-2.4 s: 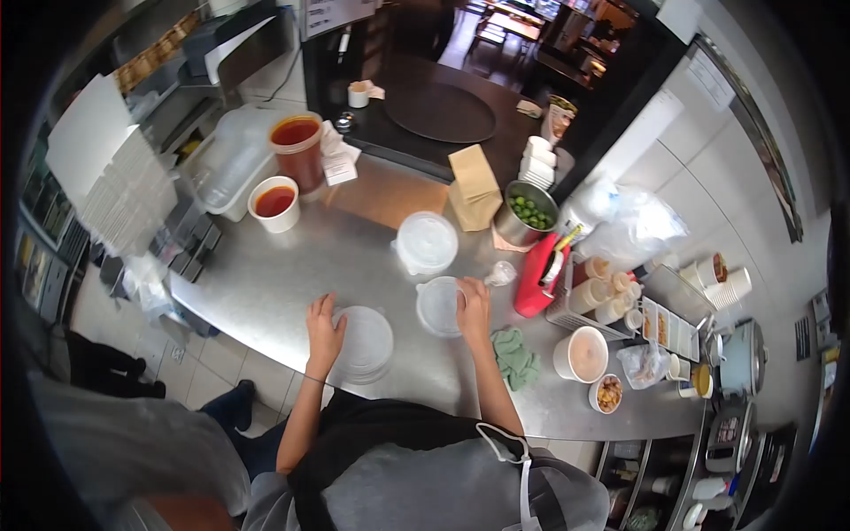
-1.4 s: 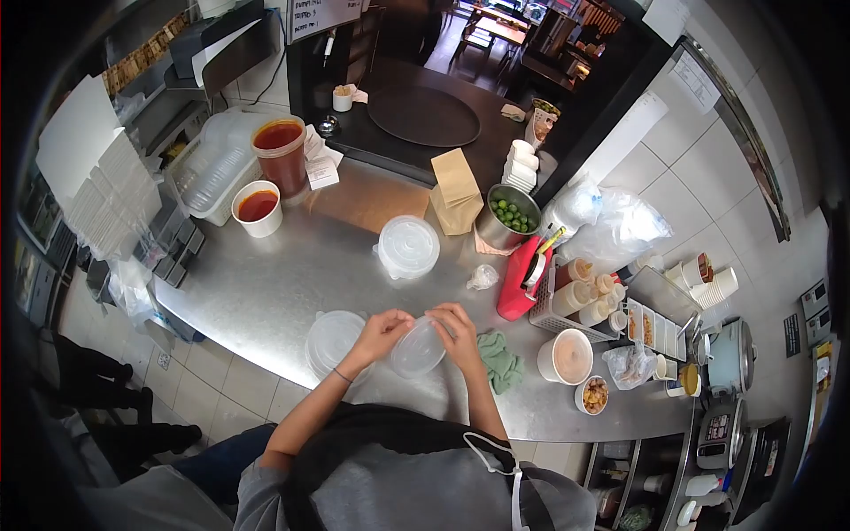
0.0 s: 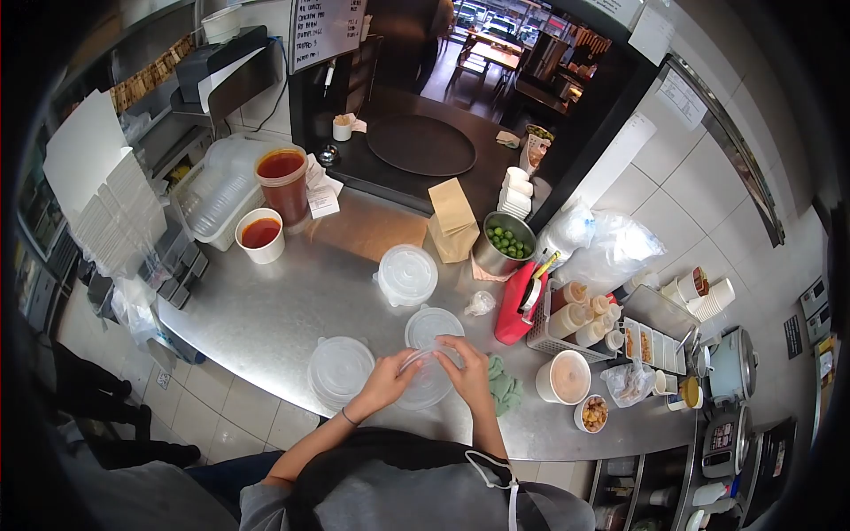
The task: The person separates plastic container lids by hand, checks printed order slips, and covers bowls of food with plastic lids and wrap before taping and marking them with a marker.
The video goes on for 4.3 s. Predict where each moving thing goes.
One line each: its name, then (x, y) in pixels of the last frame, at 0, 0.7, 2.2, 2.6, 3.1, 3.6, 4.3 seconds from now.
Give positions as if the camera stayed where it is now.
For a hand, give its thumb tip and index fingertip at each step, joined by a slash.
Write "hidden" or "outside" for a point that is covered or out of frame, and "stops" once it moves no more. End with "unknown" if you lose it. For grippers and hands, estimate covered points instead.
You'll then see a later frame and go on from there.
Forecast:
stack of clear plastic lids: (341, 370) (341, 370) (341, 370) (341, 370) (351, 389) (357, 374) (344, 351)
clear round plastic lid: (422, 378) (420, 383) (398, 374) (352, 370) hidden hidden hidden
clear round plastic lid: (434, 332) (434, 332) (434, 332) (434, 332) (434, 332) (434, 332) (425, 370)
left hand: (420, 364)/(421, 358) (419, 360)/(419, 357) (365, 343)/(374, 348) (307, 343)/(313, 338) (342, 395)/(325, 378) (356, 387)/(341, 365) (337, 342)/(316, 323)
right hand: (437, 355)/(442, 341) (435, 350)/(437, 344) (428, 347)/(431, 342) (369, 347)/(363, 336) (366, 380)/(363, 359) (376, 386)/(371, 357) (434, 351)/(437, 333)

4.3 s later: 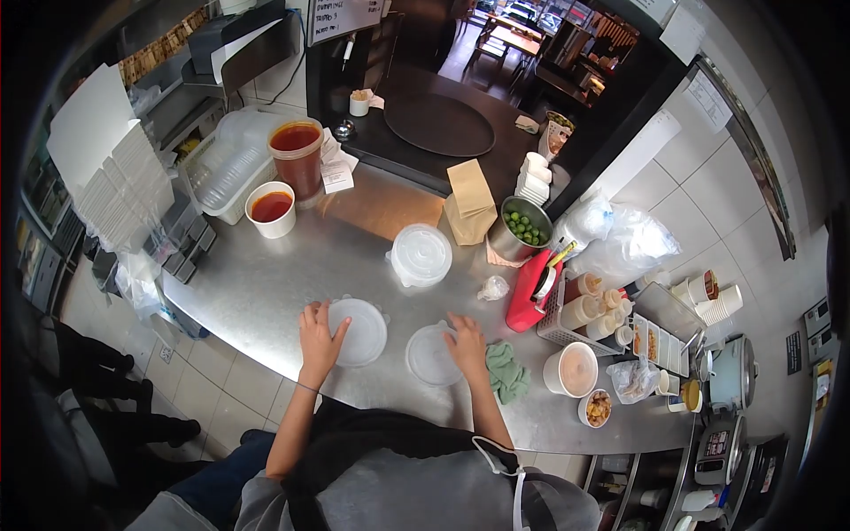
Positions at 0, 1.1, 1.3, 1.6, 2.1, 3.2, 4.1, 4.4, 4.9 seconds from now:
clear round plastic lid: (436, 354) (406, 378) (408, 378) (413, 378) (426, 382) (640, 485) (692, 438) (684, 429) (728, 404)
left hand: (347, 322)/(326, 301) (399, 350)/(398, 349) (400, 351)/(400, 351) (400, 351)/(401, 350) (409, 357)/(407, 353) outside outside outside outside
right hand: (445, 335)/(449, 317) (415, 347)/(418, 334) (416, 345)/(418, 336) (416, 348)/(420, 337) (432, 348)/(436, 340) (645, 489)/(696, 456) (650, 444)/(696, 404) (683, 435)/(699, 417) (680, 385)/(715, 388)

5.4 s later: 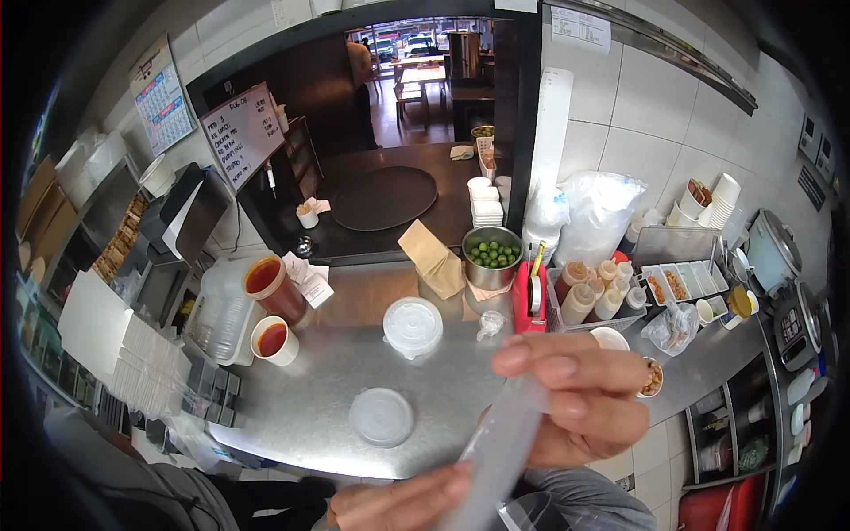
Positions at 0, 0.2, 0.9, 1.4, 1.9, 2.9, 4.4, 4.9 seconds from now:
stack of clear plastic lids: (381, 417) (381, 417) (381, 417) (381, 417) (381, 417) (381, 417) (400, 425) (396, 424)
clear round plastic lid: (497, 454) (405, 415) (402, 392) (387, 385) (395, 418) (372, 417) hidden hidden
left hand: outside (376, 445)/(354, 403) (379, 380)/(376, 360) (373, 391)/(376, 372) (376, 400)/(382, 400) (336, 423)/(328, 418) (404, 447)/(379, 430) (382, 449)/(370, 410)
right hand: (495, 403)/(540, 405) (422, 365)/(429, 354) (392, 358)/(387, 346) (398, 370)/(395, 360) (391, 406)/(389, 401) (387, 388)/(383, 378) (419, 434)/(418, 382) (418, 406)/(414, 408)

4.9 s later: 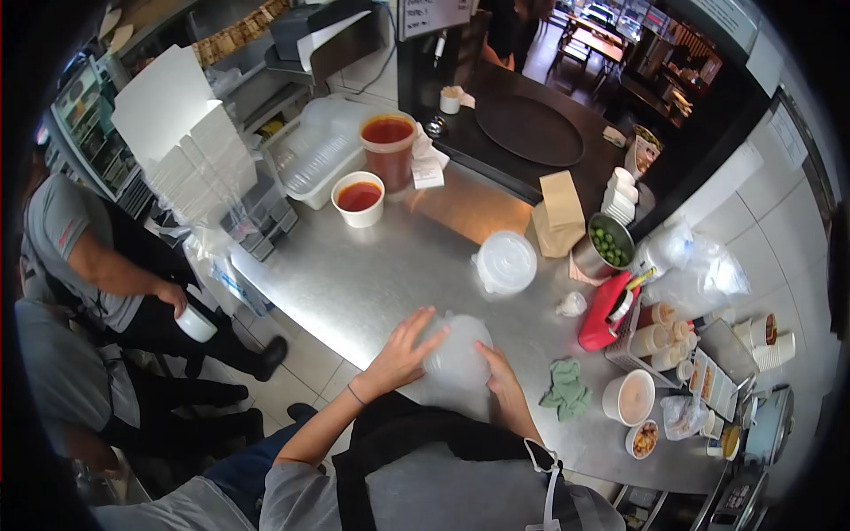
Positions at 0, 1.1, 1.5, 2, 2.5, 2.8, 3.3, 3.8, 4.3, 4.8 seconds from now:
stack of clear plastic lids: (456, 352) (287, 110) (292, 111) hidden hidden hidden hidden hidden hidden hidden
tall stack of translucent white lids: (505, 263) (505, 263) (505, 263) (505, 263) (505, 263) (505, 263) (508, 266) (520, 285) (502, 310) (504, 321)
left hand: (426, 369)/(449, 328) (288, 112)/(273, 117) (294, 107)/(278, 106) (320, 109)/(304, 106) (332, 123)/(319, 114) (332, 100)/(306, 92) (469, 285)/(475, 258) (489, 324)/(492, 296) (472, 331)/(471, 304) (477, 333)/(469, 313)
right hand: (477, 343)/(467, 340) (313, 121)/(309, 109) (310, 123)/(309, 114) (327, 124)/(321, 110) (387, 196)/(395, 177) (472, 277)/(498, 251) (495, 287)/(497, 283) (498, 308)/(501, 303) (489, 338)/(492, 336) (488, 346)/(491, 340)

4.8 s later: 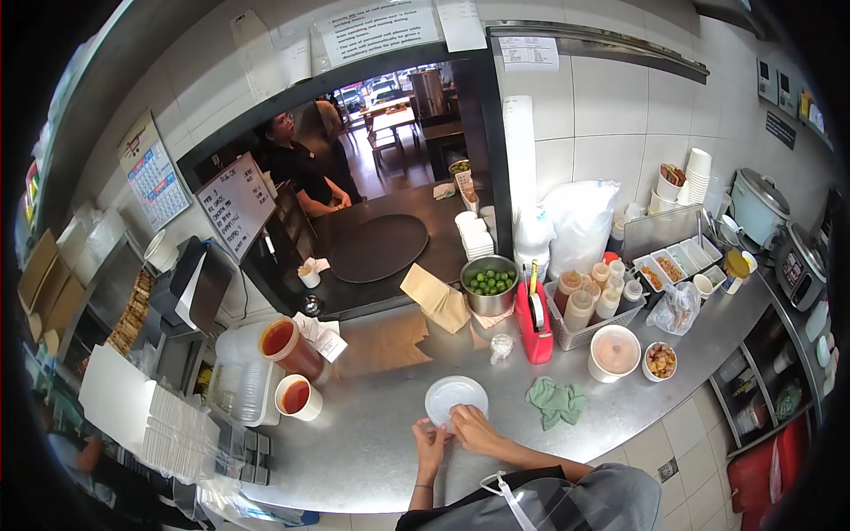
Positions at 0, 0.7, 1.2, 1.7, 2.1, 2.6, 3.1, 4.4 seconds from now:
clear round plastic lid: hidden hidden hidden (452, 358) (426, 388) (438, 440) (435, 461) (399, 525)
left hand: (444, 427)/(428, 419) (445, 430)/(443, 432) (447, 429)/(447, 431) (440, 417)/(430, 414) (415, 416)/(407, 406) (418, 456)/(412, 439) (430, 463)/(430, 455) (380, 518)/(366, 507)
right hand: (456, 430)/(455, 424) (461, 417)/(462, 413) (455, 426)/(457, 422) (494, 373)/(486, 367) (472, 398)/(457, 392) (466, 413)/(446, 406) (432, 433)/(420, 425) (372, 518)/(366, 518)

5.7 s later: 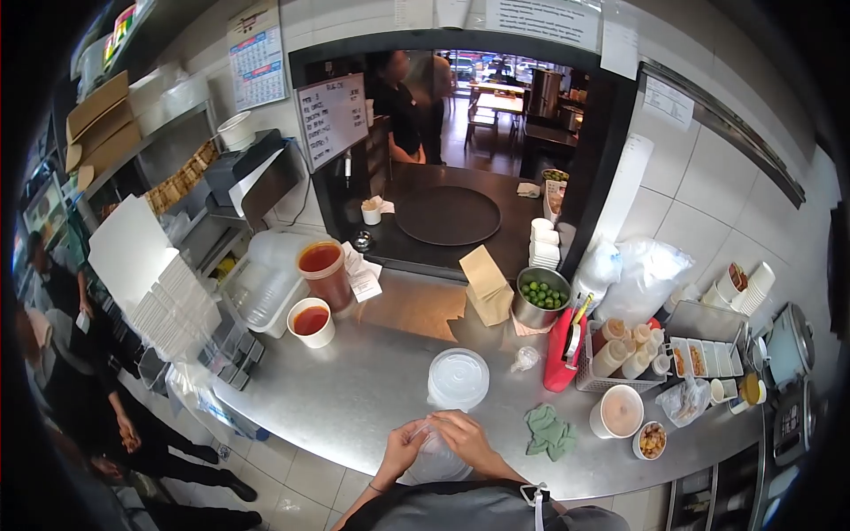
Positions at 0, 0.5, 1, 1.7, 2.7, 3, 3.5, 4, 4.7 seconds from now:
clear round plastic lid: (434, 457) (436, 460) (434, 465) (423, 432) (407, 435) stops
clear round plastic lid: hidden hidden hidden hidden hidden hidden (460, 373) (453, 375) (465, 407)
left hand: (427, 430)/(432, 422) (428, 442)/(430, 432) (421, 442)/(425, 443) (377, 412)/(382, 414) (431, 418)/(427, 401) (443, 411)/(437, 391) (450, 400)/(447, 390) (425, 388)/(422, 374) (436, 411)/(437, 404)
right hand: (440, 432)/(432, 420) (440, 433)/(438, 427) (433, 448)/(432, 442) (459, 411)/(458, 408) (452, 409)/(453, 402) (453, 405)/(454, 400) (459, 397)/(463, 391) (489, 392)/(489, 385) (487, 391)/(483, 383)

